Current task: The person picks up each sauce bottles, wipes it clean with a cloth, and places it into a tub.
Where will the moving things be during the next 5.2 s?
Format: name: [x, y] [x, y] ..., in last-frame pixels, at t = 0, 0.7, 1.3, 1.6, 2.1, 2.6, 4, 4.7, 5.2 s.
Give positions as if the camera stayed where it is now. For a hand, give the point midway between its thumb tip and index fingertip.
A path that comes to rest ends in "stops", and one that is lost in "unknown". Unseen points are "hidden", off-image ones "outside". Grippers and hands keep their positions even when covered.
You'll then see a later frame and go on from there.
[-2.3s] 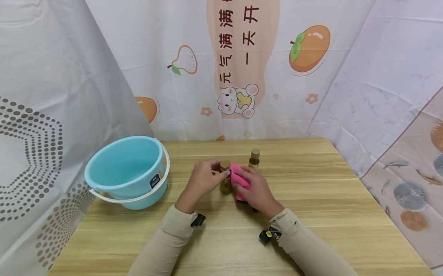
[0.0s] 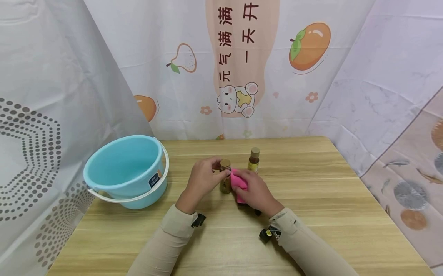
pink cloth with black backing: [241, 186] [240, 187] [240, 187] [241, 186] [239, 180] [240, 187] [240, 177] [240, 186] [240, 185]

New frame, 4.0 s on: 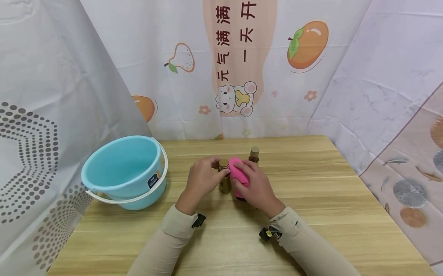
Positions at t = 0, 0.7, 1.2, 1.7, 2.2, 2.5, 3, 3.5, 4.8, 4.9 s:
pink cloth with black backing: [239, 177] [240, 186] [239, 184] [240, 178] [239, 181] [239, 185] [239, 185] [239, 178] [239, 184] [239, 182]

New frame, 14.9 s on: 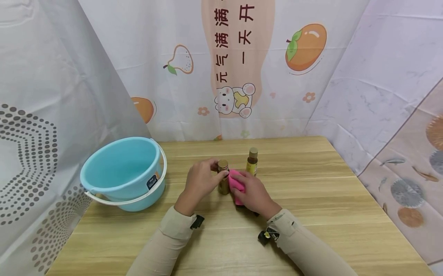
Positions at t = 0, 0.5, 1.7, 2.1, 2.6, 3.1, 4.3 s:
brown sauce bottle with gold cap: [224, 179] [223, 178] [223, 178] [224, 179] [223, 178] [223, 178] [213, 164]
pink cloth with black backing: [238, 187] [238, 179] [239, 187] [239, 183] [239, 177] [238, 182] [237, 190]
left hand: [224, 170] [223, 167] [224, 168] [224, 169] [224, 170] [224, 170] [212, 154]
right hand: [229, 183] [231, 175] [230, 183] [231, 178] [231, 173] [230, 178] [229, 187]

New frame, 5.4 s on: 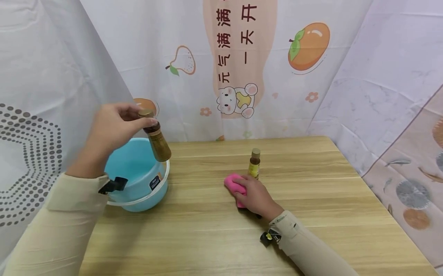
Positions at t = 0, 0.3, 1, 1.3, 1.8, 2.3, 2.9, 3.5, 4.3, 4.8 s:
brown sauce bottle with gold cap: [156, 137] [146, 139] [135, 145] [136, 150] [139, 158] [138, 164] stops
pink cloth with black backing: [239, 191] [239, 190] [240, 190] [239, 190] [239, 190] [239, 190] [239, 190] [246, 195] [288, 181] [293, 175]
left hand: [146, 118] [134, 119] [123, 125] [124, 132] [129, 147] [128, 155] [127, 158] [126, 152] [221, 149] [256, 150]
right hand: [232, 188] [232, 188] [231, 187] [232, 187] [231, 187] [232, 187] [232, 187] [239, 192] [288, 172] [296, 168]

